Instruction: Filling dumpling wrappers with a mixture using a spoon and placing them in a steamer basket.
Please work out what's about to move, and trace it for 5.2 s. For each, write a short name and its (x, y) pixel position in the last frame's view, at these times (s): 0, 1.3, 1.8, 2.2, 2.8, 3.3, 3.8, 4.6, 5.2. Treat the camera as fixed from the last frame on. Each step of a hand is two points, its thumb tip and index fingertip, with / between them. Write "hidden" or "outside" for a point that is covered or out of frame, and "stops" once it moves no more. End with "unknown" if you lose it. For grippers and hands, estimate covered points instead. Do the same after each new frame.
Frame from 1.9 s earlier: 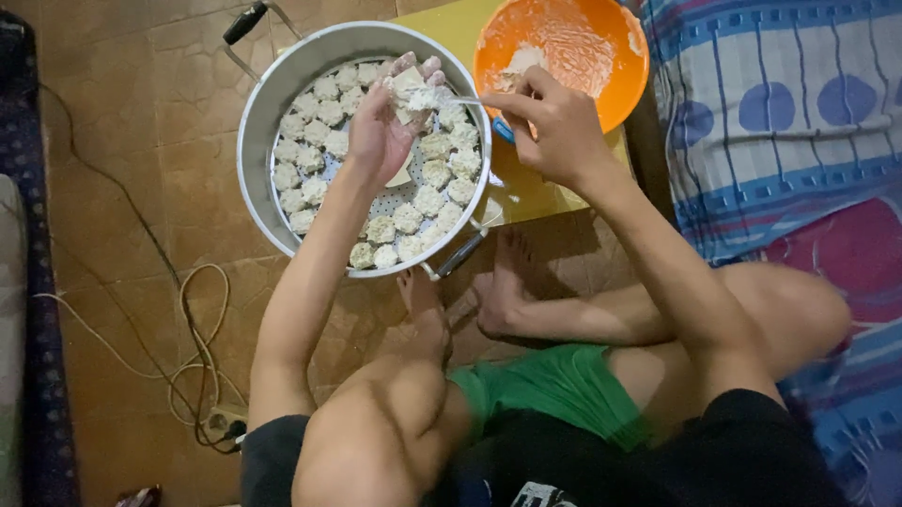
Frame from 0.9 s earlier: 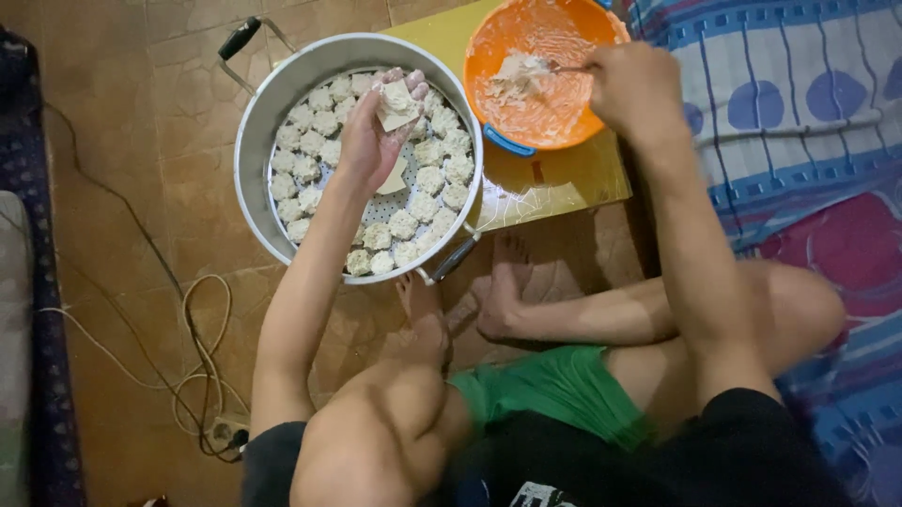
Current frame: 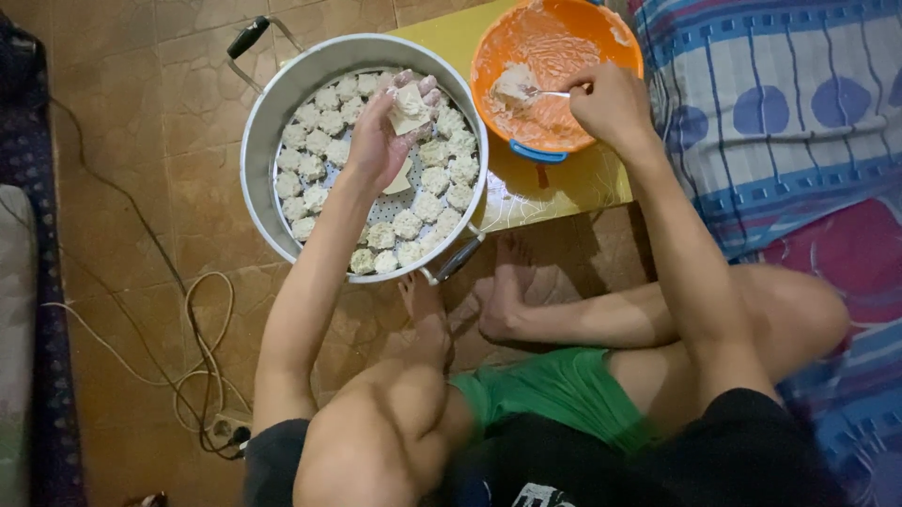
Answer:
metal fork: (547, 94) (462, 90) (470, 101) (475, 80) (468, 99) (471, 96) (479, 94) (466, 104) (467, 96)
dumpling wrapper with filling: (409, 108) (416, 106) (418, 100) (412, 100) (407, 97) stops
left hand: (393, 96)/(407, 72) (393, 92)/(415, 67) (400, 98)/(413, 68) (398, 97)/(406, 69) (391, 91)/(406, 57) (386, 89)/(396, 50) (396, 96)/(395, 63) stops
right hand: (585, 92)/(571, 90) (512, 105)/(492, 98) (512, 114)/(488, 106) (522, 101)/(497, 89) (520, 112)/(491, 103) (519, 107)/(493, 99) (527, 106)/(498, 98) (512, 115)/(485, 106) (511, 108)/(486, 101)

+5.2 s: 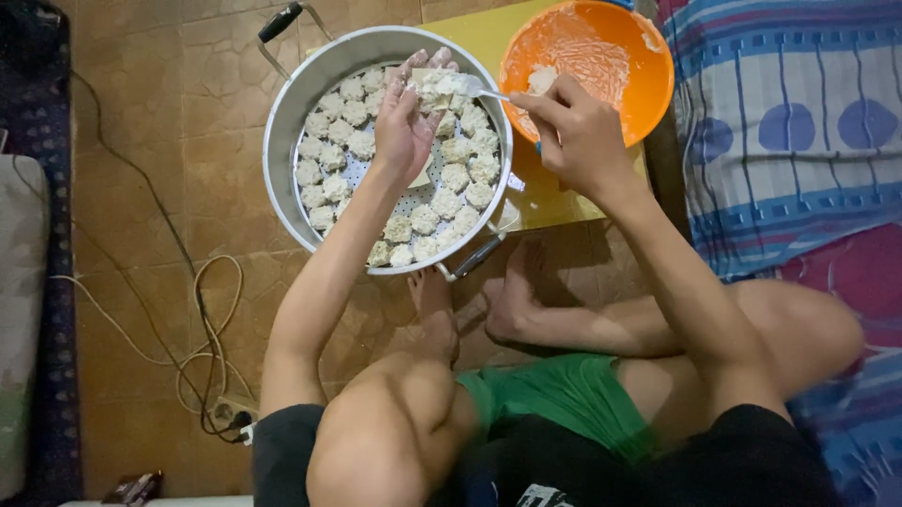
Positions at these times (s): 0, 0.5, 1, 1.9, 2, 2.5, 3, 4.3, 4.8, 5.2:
metal fork: (496, 96) (493, 107) (504, 84) (498, 96) (504, 88) (563, 49) (582, 97) (571, 103) (562, 65) (486, 92)
right hand: (539, 110)/(515, 101) (534, 116)/(512, 111) (545, 103)/(522, 94) (541, 108)/(519, 102) (545, 106)/(523, 96) (603, 71)/(581, 54) (615, 101)/(608, 92) (605, 104)/(591, 100) (602, 79)/(587, 67) (527, 109)/(505, 99)

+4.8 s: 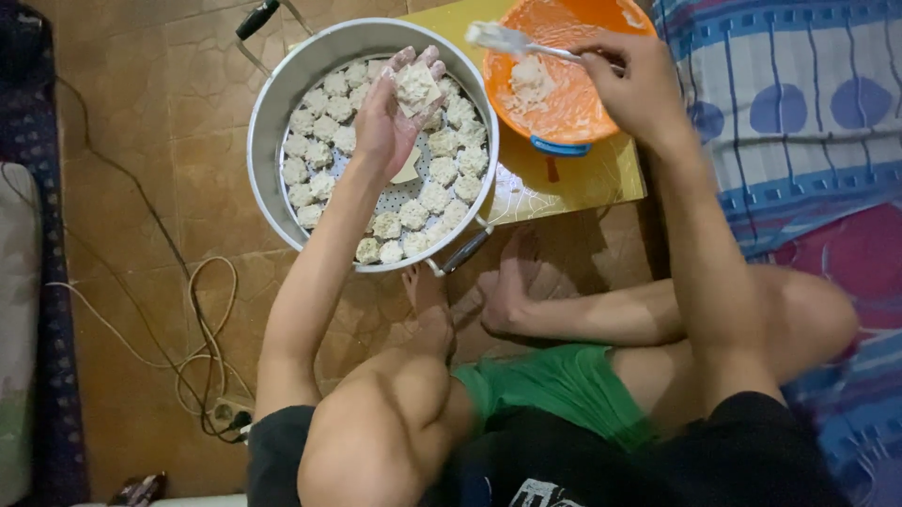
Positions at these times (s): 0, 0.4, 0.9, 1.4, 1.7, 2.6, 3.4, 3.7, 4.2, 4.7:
metal fork: (547, 51) (469, 82) (471, 91) (487, 75) (480, 81) (490, 86) (469, 87) (463, 96) (481, 77) (481, 90)
dumpling wrapper with filling: (416, 89) (421, 90) (421, 89) (423, 87) (428, 92) (414, 89) (417, 85) (419, 86) (418, 87) (401, 77)
left hand: (390, 77)/(410, 50) (390, 74)/(415, 48) (406, 87)/(416, 54) (407, 88)/(414, 51) (413, 92)/(423, 51) (396, 84)/(411, 48) (397, 78)/(413, 40) (397, 78)/(418, 43) (392, 81)/(418, 47) (388, 81)/(388, 41)
right hand: (588, 63)/(573, 52) (512, 98)/(489, 88) (523, 105)/(488, 92) (528, 88)/(507, 79) (519, 96)/(497, 88) (535, 96)/(511, 88) (513, 102)/(488, 94) (510, 112)/(480, 98) (526, 92)/(501, 82) (521, 99)/(502, 92)

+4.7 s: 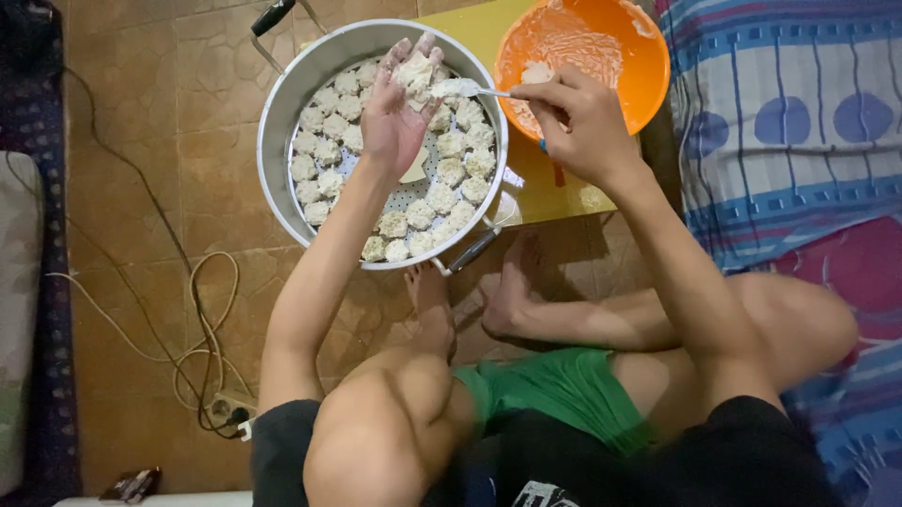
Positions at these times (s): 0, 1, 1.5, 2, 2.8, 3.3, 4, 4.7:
metal fork: (495, 93) (501, 78) (483, 102) (483, 105) (488, 95) (501, 89) (615, 94) (590, 97)
dumpling wrapper with filling: (414, 77) (425, 89) (413, 89) (415, 86) (427, 83) (426, 85) (429, 90) (431, 93)
left hand: (402, 81)/(403, 42) (409, 107)/(425, 49) (399, 79)/(412, 49) (400, 81)/(405, 47) (417, 96)/(411, 43) (417, 98)/(414, 44) (420, 103)/(424, 54) (421, 103)/(425, 54)
right hand: (534, 103)/(515, 96) (542, 96)/(518, 85) (524, 114)/(497, 105) (526, 116)/(497, 105) (529, 105)/(505, 99) (543, 97)/(518, 93) (649, 89)/(652, 84) (622, 98)/(620, 96)

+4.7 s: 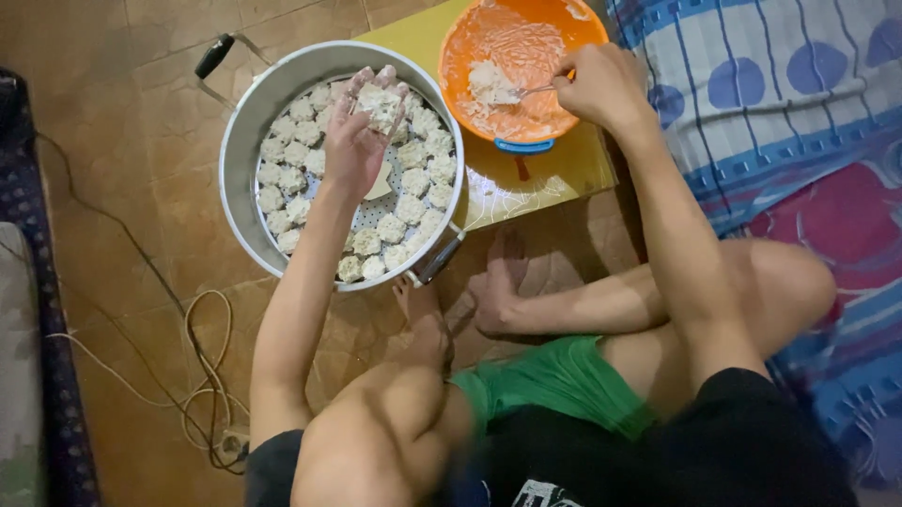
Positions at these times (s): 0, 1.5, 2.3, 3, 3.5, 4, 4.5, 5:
metal fork: (540, 89) (441, 83) (440, 91) (443, 100) (450, 83) (446, 99) (456, 89) (552, 62)
left hand: (370, 120)/(367, 71) (365, 103)/(373, 70) (360, 101)/(369, 67) (359, 101)/(373, 67) (340, 94)/(365, 66) (344, 100)/(360, 59) (339, 103)/(346, 69) (372, 114)/(361, 70)
right hand: (570, 85)/(569, 83) (477, 91)/(461, 87) (476, 97)/(457, 95) (481, 100)/(461, 98) (487, 89)/(471, 88) (481, 104)/(465, 99) (494, 94)/(480, 90) (585, 57)/(581, 46)

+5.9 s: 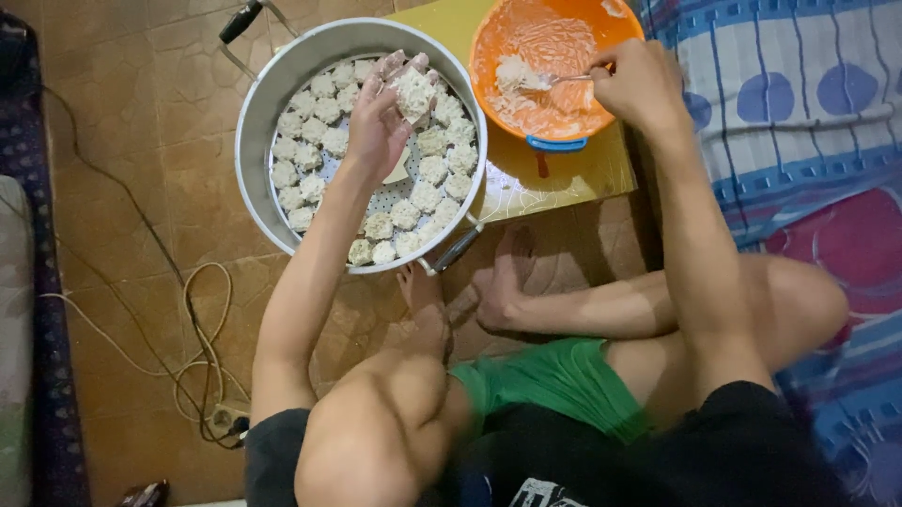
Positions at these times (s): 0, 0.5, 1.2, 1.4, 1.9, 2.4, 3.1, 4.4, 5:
metal fork: (572, 79) (547, 46) (468, 88) (489, 67) (481, 58) (463, 91) (498, 60) (465, 97) (486, 70)
dumpling wrapper with filling: (413, 93) (417, 89) (418, 93) (415, 91) (415, 90) (413, 92) (405, 87) (394, 85) (403, 43)
left hand: (396, 93)/(398, 55) (392, 82)/(397, 45) (402, 97)/(398, 49) (396, 91)/(396, 48) (392, 86)/(400, 47) (387, 82)/(398, 46) (385, 80)/(392, 45) (372, 82)/(378, 39) (365, 37)/outside
right hand: (604, 73)/(601, 66) (588, 50)/(579, 36) (509, 95)/(486, 89) (524, 74)/(506, 70) (522, 79)/(496, 65) (519, 95)/(486, 91) (554, 69)/(527, 62) (495, 105)/(478, 98) (524, 80)/(510, 69)

